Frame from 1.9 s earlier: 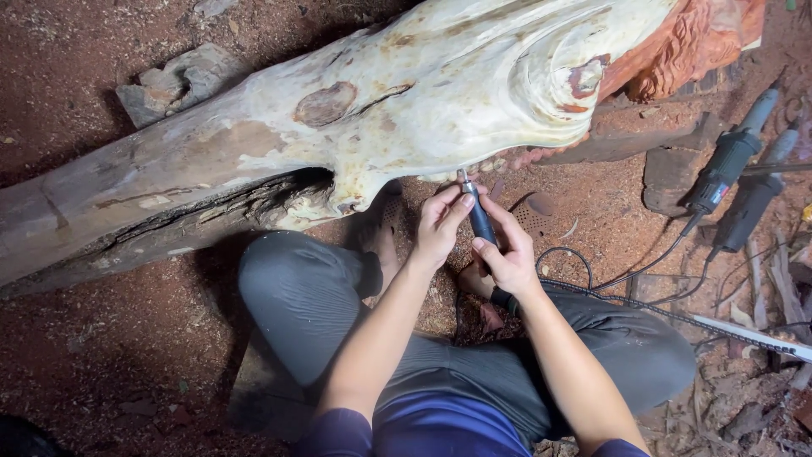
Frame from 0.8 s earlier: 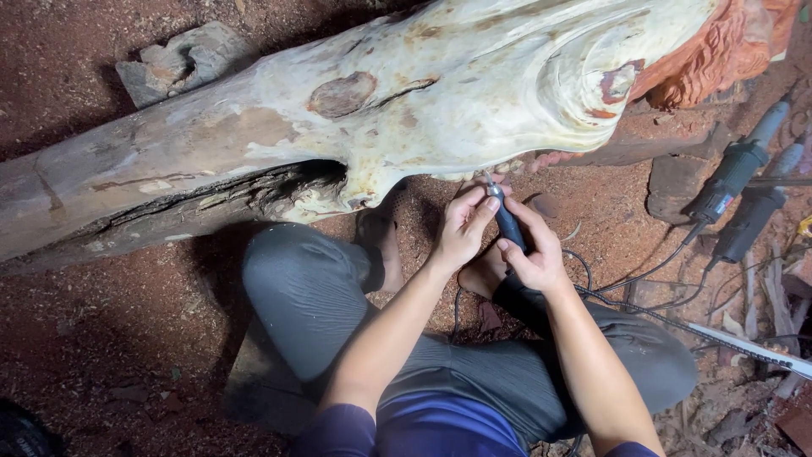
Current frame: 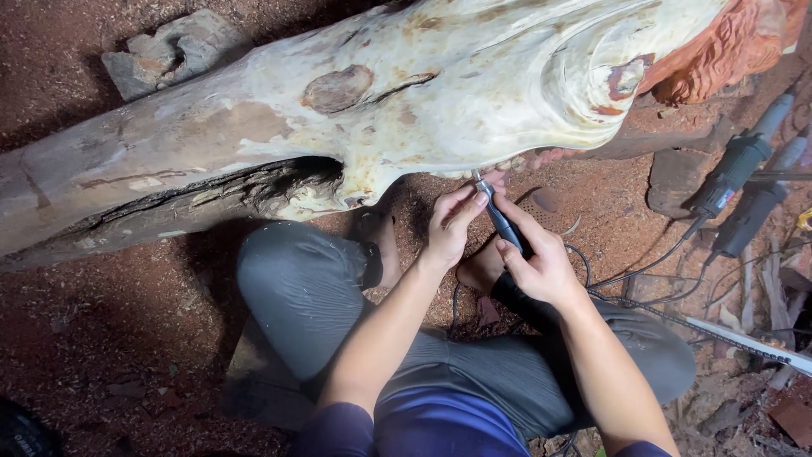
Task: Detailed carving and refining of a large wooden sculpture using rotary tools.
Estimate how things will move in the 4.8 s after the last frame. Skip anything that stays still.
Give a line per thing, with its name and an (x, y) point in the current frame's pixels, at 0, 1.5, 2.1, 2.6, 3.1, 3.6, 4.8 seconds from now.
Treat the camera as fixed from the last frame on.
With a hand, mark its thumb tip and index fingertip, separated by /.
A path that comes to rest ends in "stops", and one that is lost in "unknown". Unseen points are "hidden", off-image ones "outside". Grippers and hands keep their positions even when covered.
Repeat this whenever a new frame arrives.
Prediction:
slim dark rotary carving handpiece: (499, 220) (500, 221) (510, 220) (513, 207) stops
left hand: (495, 191)/(503, 188) (493, 194)/(505, 183) (499, 195)/(511, 184) (492, 184)/(501, 169) (494, 185)/(504, 176) (499, 186)/(510, 179) (502, 186)/(515, 177)
right hand: (501, 247)/(497, 203) (502, 246)/(501, 199) (512, 249)/(508, 206) (514, 222)/(504, 193) (511, 226)/(506, 196) (504, 224)/(505, 194) (501, 226)/(506, 189)

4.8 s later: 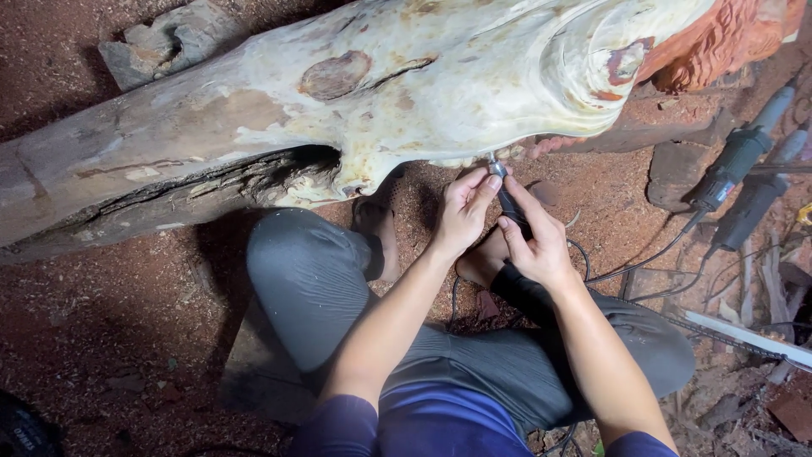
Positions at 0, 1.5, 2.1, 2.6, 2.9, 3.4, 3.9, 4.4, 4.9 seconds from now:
slim dark rotary carving handpiece: (509, 203) (514, 202) (521, 202) (523, 202) (524, 199) (528, 204) (536, 199) (523, 229) (466, 225)
left hand: (501, 177)/(514, 169) (506, 166)/(511, 167) (512, 171)/(519, 164) (513, 172)/(521, 164) (515, 173)/(522, 166) (524, 169)/(533, 161) (526, 165)/(533, 163) (532, 199)/(538, 203) (478, 186)/(479, 197)
right hand: (500, 219)/(505, 181) (515, 227)/(518, 174) (520, 227)/(522, 178) (521, 223)/(525, 177) (523, 223)/(529, 177) (525, 227)/(534, 179) (539, 223)/(539, 172) (518, 256)/(532, 207) (454, 252)/(483, 189)

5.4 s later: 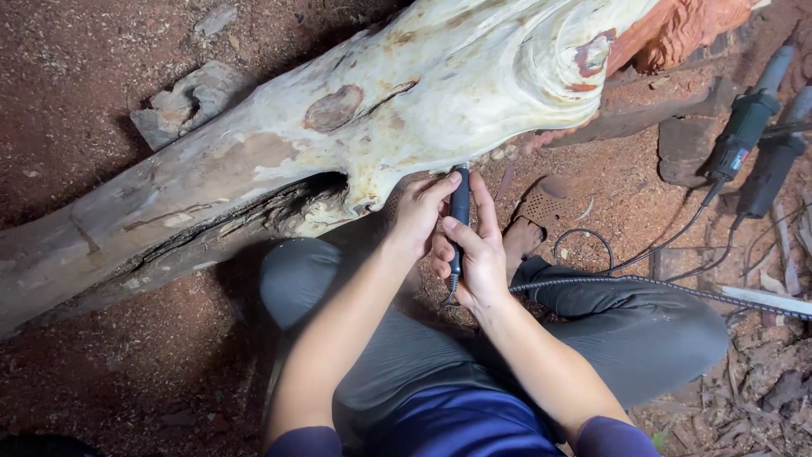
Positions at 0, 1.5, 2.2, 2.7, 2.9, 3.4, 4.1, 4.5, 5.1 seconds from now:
slim dark rotary carving handpiece: (459, 209) (472, 207) (495, 226) (496, 215) (496, 215) (507, 216) (505, 191) (503, 187) (507, 183)
left hand: (460, 176)/(461, 187) (469, 175)/(472, 190) (496, 216)/(499, 211) (496, 205)/(501, 194) (496, 206)/(502, 194) (513, 190)/(511, 194) (494, 169)/(498, 177) (505, 157)/(510, 167) (511, 154)/(517, 167)
right hand: (449, 223)/(478, 175) (469, 214)/(489, 175) (484, 247)/(513, 197) (486, 230)/(514, 185) (487, 231)/(515, 187) (502, 231)/(521, 179) (505, 194)/(511, 162) (497, 187)/(506, 156) (500, 187)/(508, 155)

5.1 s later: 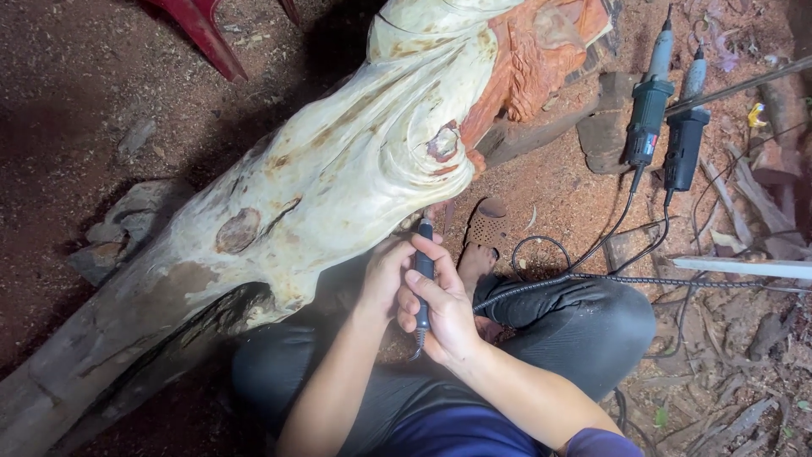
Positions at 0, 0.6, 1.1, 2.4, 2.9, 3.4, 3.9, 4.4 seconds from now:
slim dark rotary carving handpiece: (422, 264) (428, 272) (431, 285) (464, 261) (572, 248) (610, 286) (628, 310) (677, 319)
left hand: (420, 235)/(432, 242) (421, 246)/(430, 252) (425, 261)/(432, 271) (456, 246)/(462, 241) (543, 379)/(556, 354) (561, 435)/(562, 399) (566, 455)/(585, 419) outside/(614, 456)
right hand: (414, 274)/(417, 237) (415, 290)/(417, 254) (421, 306)/(421, 280) (456, 275)/(468, 234) (550, 255)/(560, 247) (586, 289)/(586, 280) (599, 317)/(595, 303) (625, 335)/(623, 333)

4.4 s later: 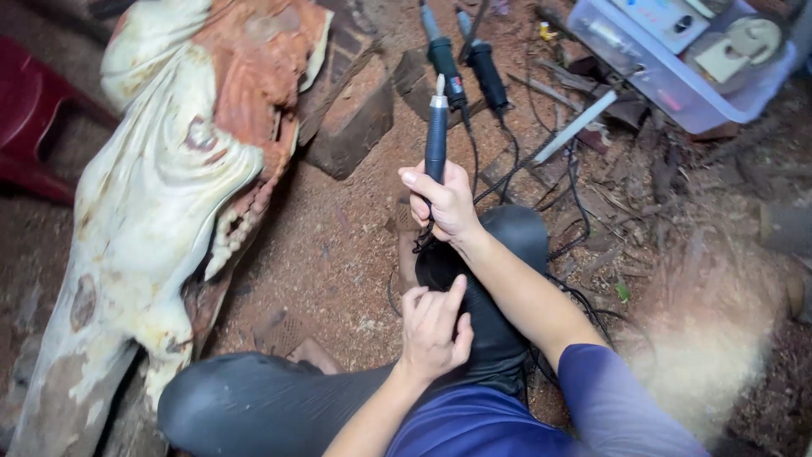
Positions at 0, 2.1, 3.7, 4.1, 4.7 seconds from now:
cigarette: hidden hidden (416, 406) (372, 295) hidden
left hand: (464, 314)/(462, 276) (416, 412)/(402, 386) (402, 410)/(451, 391) (385, 330)/(362, 287) (411, 328)/(392, 296)

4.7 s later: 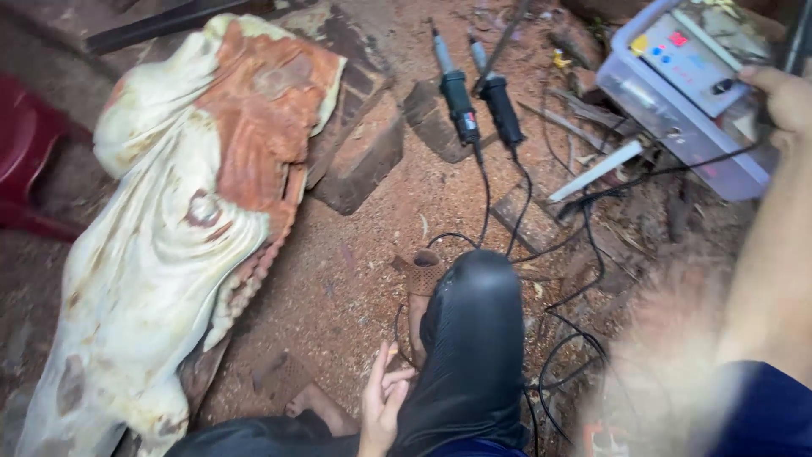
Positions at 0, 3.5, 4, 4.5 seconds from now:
green die grinder with grey nose: (455, 94) (455, 94) (466, 131) (477, 166)
left hand: (403, 385)/(383, 347) (393, 383)/(390, 375) (397, 384)/(395, 375) (407, 387)/(389, 367)

